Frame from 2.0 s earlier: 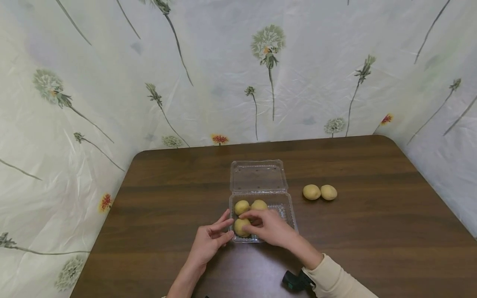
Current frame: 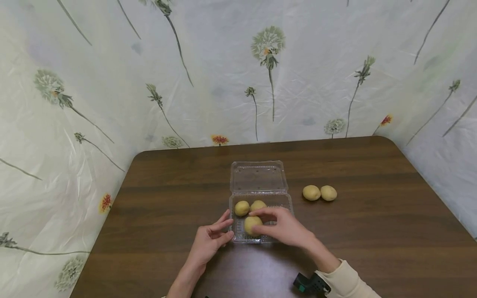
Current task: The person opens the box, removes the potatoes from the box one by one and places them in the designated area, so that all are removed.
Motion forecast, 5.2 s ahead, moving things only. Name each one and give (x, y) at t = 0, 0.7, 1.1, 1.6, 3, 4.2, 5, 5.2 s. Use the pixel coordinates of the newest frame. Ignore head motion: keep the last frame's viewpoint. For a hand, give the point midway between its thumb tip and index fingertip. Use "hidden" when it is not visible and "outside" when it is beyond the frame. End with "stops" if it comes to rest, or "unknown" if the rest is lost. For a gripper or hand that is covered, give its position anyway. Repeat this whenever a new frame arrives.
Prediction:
yellow potato: (253, 226) (262, 220) (266, 219) (270, 220) (275, 220) (287, 215) (294, 214) (296, 214)
right hand: (260, 219) (270, 212) (273, 212) (277, 212) (282, 213) (294, 209) (302, 207) (304, 206)

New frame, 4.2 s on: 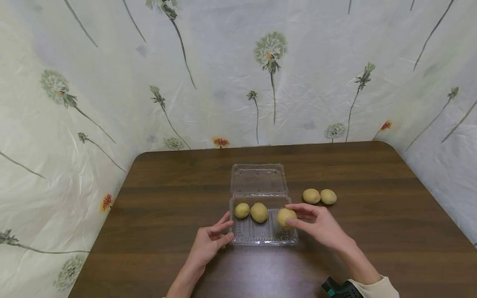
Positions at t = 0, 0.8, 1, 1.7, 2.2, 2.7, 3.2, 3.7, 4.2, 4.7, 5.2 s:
yellow potato: (287, 218) (294, 217) (296, 217) (303, 216) (308, 216) (312, 216) stops
right hand: (295, 212) (302, 210) (304, 209) (310, 209) (316, 208) (319, 207) (319, 208) (321, 207) (322, 206) (329, 205) (328, 214)

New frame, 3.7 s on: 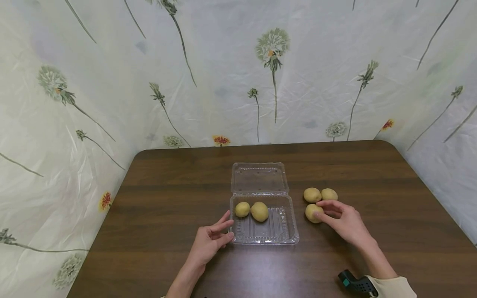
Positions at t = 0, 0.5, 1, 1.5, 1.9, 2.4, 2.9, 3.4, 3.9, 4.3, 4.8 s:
right hand: (322, 206) (323, 205) (331, 205) (330, 214) (317, 218) (304, 218) (299, 216) (292, 216) (287, 214) (281, 214) (275, 212)

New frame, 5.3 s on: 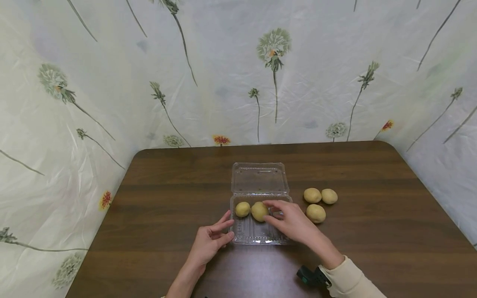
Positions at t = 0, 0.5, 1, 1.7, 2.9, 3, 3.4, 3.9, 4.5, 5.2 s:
yellow potato: (259, 211) (259, 212) (259, 211) (258, 215) (260, 220) (261, 220) (265, 222) (269, 224) (273, 225) (280, 226)
right hand: (271, 208) (269, 203) (266, 206) (263, 212) (267, 215) (268, 216) (273, 217) (277, 218) (282, 220) (290, 222)

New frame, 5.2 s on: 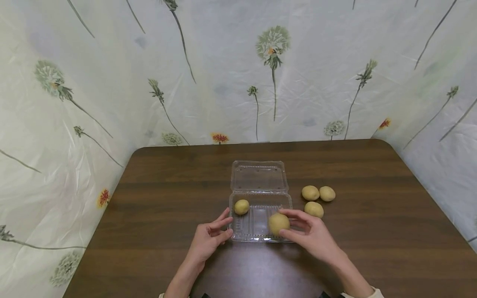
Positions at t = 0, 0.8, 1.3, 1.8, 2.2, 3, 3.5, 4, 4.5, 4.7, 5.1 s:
yellow potato: (279, 223) (288, 224) (296, 221) (303, 222) (305, 224) (312, 225) (318, 224) (325, 222) (330, 218) stops
right hand: (288, 220) (298, 219) (306, 217) (312, 217) (314, 218) (321, 219) (326, 218) (333, 215) (338, 212) stops

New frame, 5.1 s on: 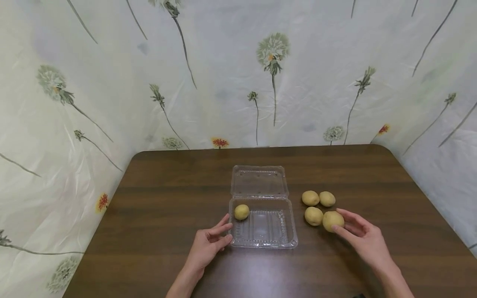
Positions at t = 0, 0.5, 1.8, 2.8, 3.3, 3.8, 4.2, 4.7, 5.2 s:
right hand: (342, 215) (343, 212) (339, 208) (339, 207) (341, 208) (348, 214) (343, 220) (332, 225) (323, 226)

